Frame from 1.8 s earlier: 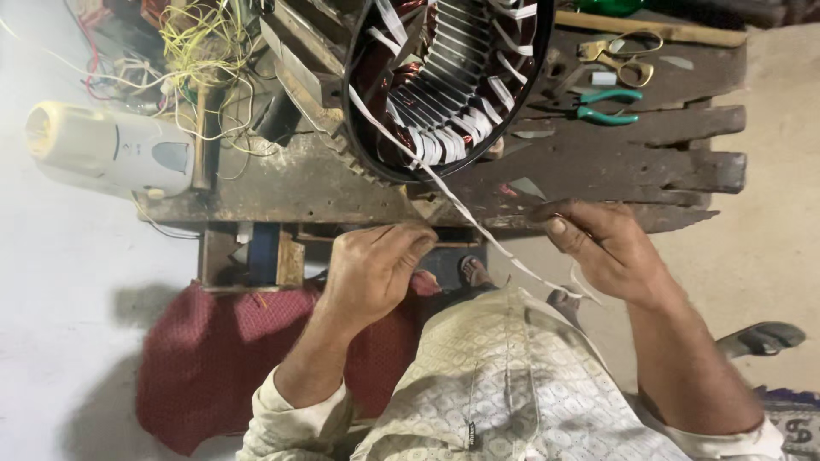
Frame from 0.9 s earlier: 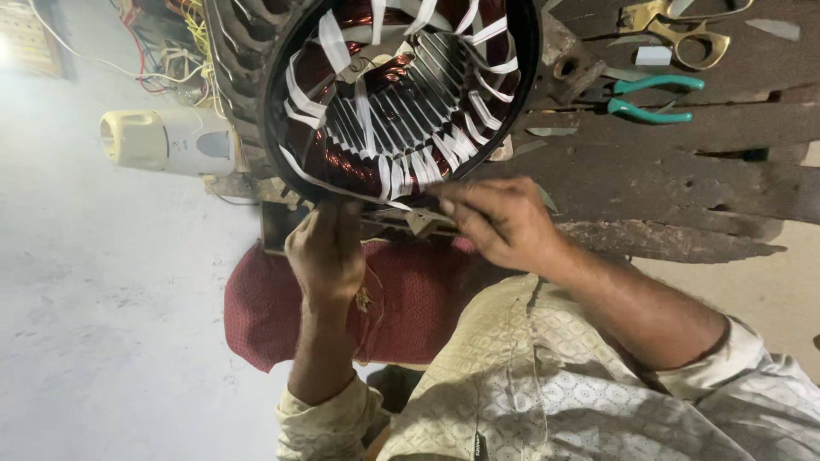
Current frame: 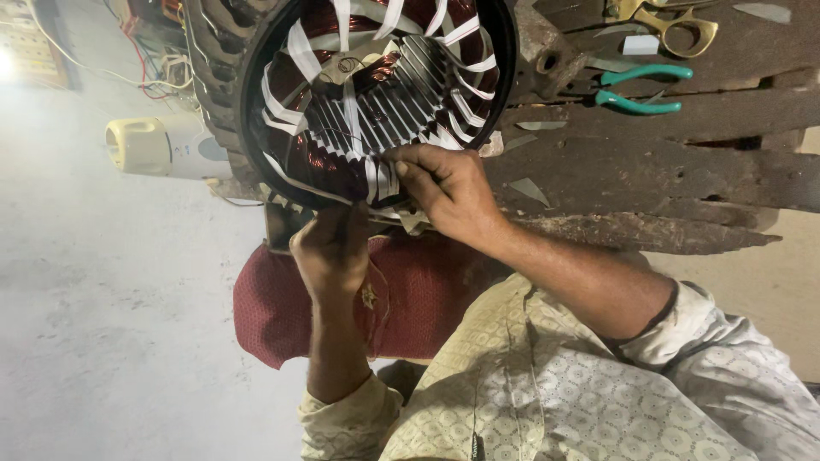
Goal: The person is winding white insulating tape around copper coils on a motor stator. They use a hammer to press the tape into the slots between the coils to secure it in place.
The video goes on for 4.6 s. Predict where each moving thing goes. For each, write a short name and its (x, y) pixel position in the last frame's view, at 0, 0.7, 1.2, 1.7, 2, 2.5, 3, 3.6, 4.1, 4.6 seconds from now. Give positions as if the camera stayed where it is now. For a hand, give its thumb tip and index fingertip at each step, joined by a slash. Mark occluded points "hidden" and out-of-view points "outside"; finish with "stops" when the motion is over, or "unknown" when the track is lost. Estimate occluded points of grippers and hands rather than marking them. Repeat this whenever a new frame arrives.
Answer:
white insulating tape strip: (327, 195) (331, 227) (285, 265) (285, 263) (304, 261) (315, 258) (391, 230) (387, 217) (392, 226) (395, 233)
left hand: (358, 206)/(357, 216) (356, 240)/(348, 257) (234, 266)/(267, 265) (252, 264)/(278, 257) (273, 260)/(294, 245) (288, 255)/(302, 261) (377, 217)/(377, 235) (389, 208)/(383, 209) (387, 215)/(381, 215) (389, 218)/(380, 225)
right hand: (405, 165)/(388, 159) (394, 189)/(378, 174) (392, 199)/(374, 183) (393, 192)/(374, 177) (391, 186)/(372, 180) (384, 141)/(369, 136) (387, 99)/(366, 84) (375, 126)/(358, 105) (371, 88)/(369, 94) (337, 95)/(337, 102)

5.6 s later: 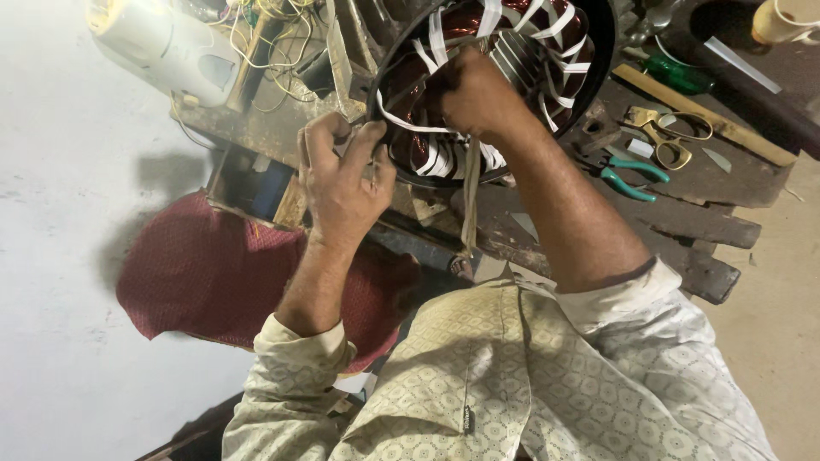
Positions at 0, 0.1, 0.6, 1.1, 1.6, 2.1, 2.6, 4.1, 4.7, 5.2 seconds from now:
white insulating tape strip: (442, 131) (445, 128) (464, 187) (464, 178) (469, 190) (472, 198) (449, 260) (571, 254) (483, 210) (433, 197)
left hand: (384, 150)/(381, 124) (381, 153)/(378, 126) (378, 142)/(373, 121) (377, 126)/(376, 119) (373, 143)/(362, 126) (400, 136)/(400, 134) (379, 338)/(379, 294) (645, 407)/(612, 380) (440, 246)/(440, 238) (420, 237)/(420, 233)
right hand: (429, 94)/(430, 79) (436, 93)/(431, 75) (406, 94)/(411, 90) (401, 84)/(406, 81) (405, 89)/(405, 90) (425, 88)/(425, 75) (442, 223)/(448, 239) (700, 306)/(695, 300) (515, 248)/(513, 239) (462, 243)/(457, 224)

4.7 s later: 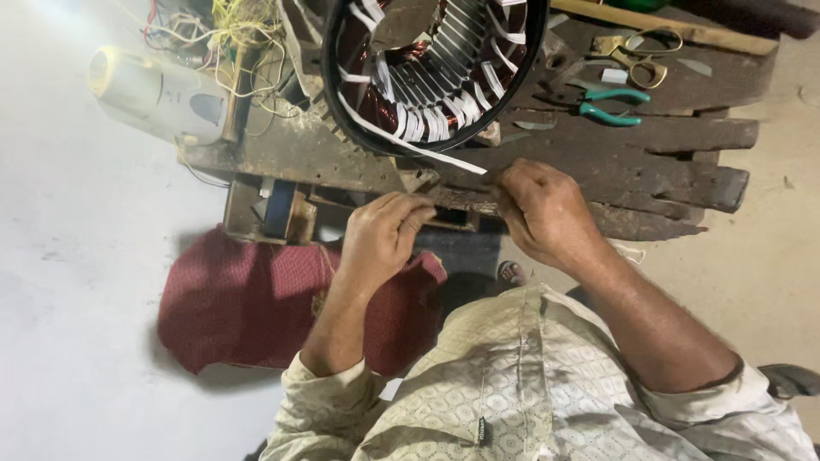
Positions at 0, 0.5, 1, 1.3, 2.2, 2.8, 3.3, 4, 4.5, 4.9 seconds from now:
white insulating tape strip: (461, 164) (414, 166) (412, 166) (411, 174) (395, 173) (393, 207) (389, 217) stops
left hand: (428, 210)/(428, 203) (410, 208)/(409, 205) (329, 202)/(332, 204) (387, 182)/(381, 180) (409, 177)/(409, 180) (411, 208)/(407, 210) (412, 220)/(407, 220) (407, 227)/(402, 221) (407, 219)/(401, 215) (412, 217)/(406, 217)
right hand: (500, 194)/(496, 185) (452, 205)/(443, 187) (476, 189)/(472, 180) (468, 102)/(468, 94) (433, 129)/(436, 122) (434, 128)/(436, 125) (428, 137)/(422, 132) (433, 129)/(426, 122) (434, 129)/(426, 123) (432, 131)/(423, 129)

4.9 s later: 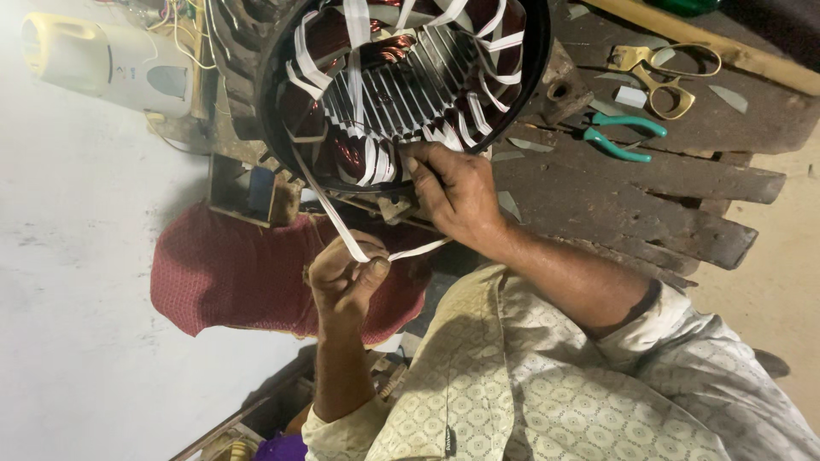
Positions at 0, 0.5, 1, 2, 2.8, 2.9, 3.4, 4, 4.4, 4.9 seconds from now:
white insulating tape strip: (364, 259) (361, 257) (362, 284) (328, 243) (383, 180) (382, 181) (384, 176) (397, 181) (394, 174) (384, 177)
left hand: (386, 262)/(382, 256) (377, 261)/(378, 253) (361, 282)/(356, 280) (332, 206)/(302, 158) (326, 162)/(304, 137) (327, 162)/(301, 136) (339, 144)/(323, 125) (326, 158)/(308, 149) (311, 172)/(293, 161) (338, 133)/(338, 124)
right hand: (413, 162)/(404, 156) (408, 130)/(397, 122) (357, 92)/(353, 91) (369, 108)/(370, 100) (368, 103)/(361, 96) (365, 101)/(363, 98) (350, 103)/(348, 99) (356, 107)/(352, 90) (385, 110)/(357, 74) (386, 104)/(382, 85)

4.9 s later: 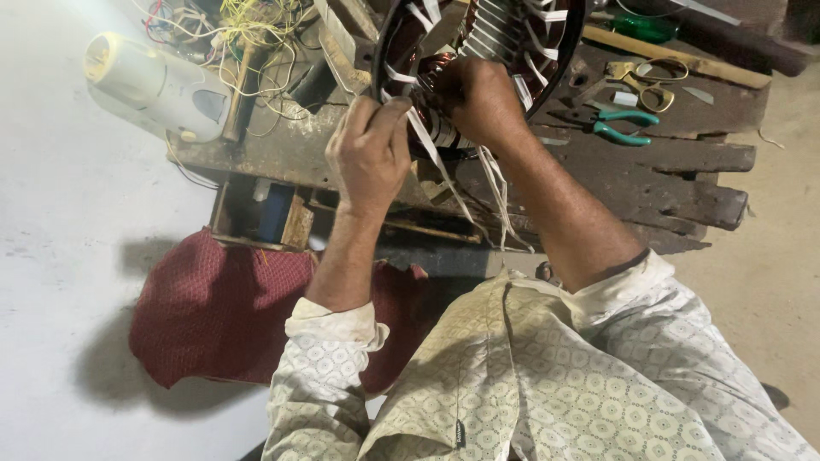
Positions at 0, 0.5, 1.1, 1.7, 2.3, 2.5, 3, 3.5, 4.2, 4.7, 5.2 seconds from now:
white insulating tape strip: (433, 154) (429, 168) (430, 173) (446, 226) (534, 243) (534, 267) (570, 233) (480, 217) (427, 183) (440, 181) (437, 183)
left hand: (402, 107)/(403, 100) (380, 124)/(371, 101) (398, 169)/(386, 168) (458, 245)/(472, 175) outside outside (460, 194)/(457, 189) (495, 250)/(471, 194) (400, 189)/(398, 193) (398, 189)/(387, 191) (400, 187)/(385, 185)
right hand: (438, 92)/(435, 77) (445, 102)/(429, 88) (433, 124)/(429, 104) (513, 278)/(529, 300) (726, 283)/(648, 280) (653, 296)/(614, 320) (750, 244)/(727, 282) (545, 255)/(531, 234) (476, 200)/(468, 194) (478, 131)/(470, 116) (468, 150)/(458, 129)

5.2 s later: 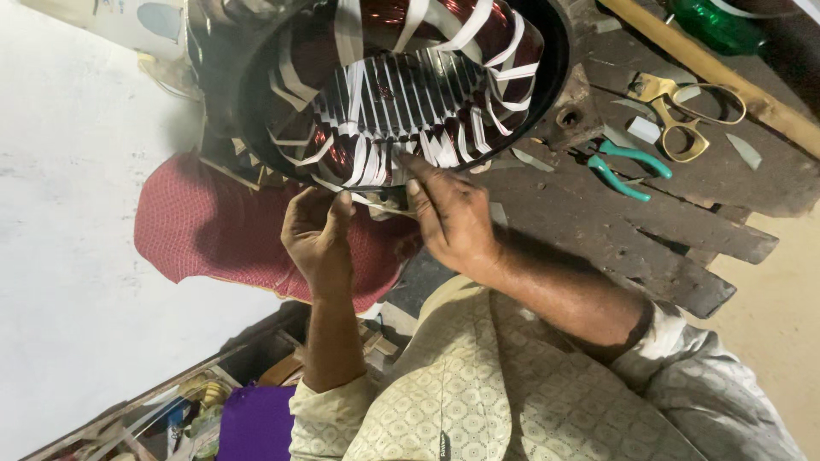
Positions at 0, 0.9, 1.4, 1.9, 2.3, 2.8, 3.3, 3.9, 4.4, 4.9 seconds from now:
white insulating tape strip: (378, 206) (355, 250) (363, 252) (360, 255) (366, 255) (376, 241) (388, 223) (407, 203) stops
left hand: (342, 197)/(328, 188) (287, 220)/(295, 208) (290, 222)/(299, 211) (285, 221)/(292, 212) (300, 219)/(307, 209) (336, 215)/(341, 206) (363, 203)/(369, 195) (372, 207)/(363, 196) (377, 208)/(366, 196) (385, 211)/(377, 197)
right hand: (413, 182)/(405, 152) (414, 177)/(398, 153) (417, 141)/(404, 126) (394, 137)/(382, 117) (384, 116)/(372, 100) (413, 86)/(401, 95) (374, 136)/(373, 130) (421, 97)/(407, 96) (417, 103)/(419, 106) (419, 87)/(394, 89)

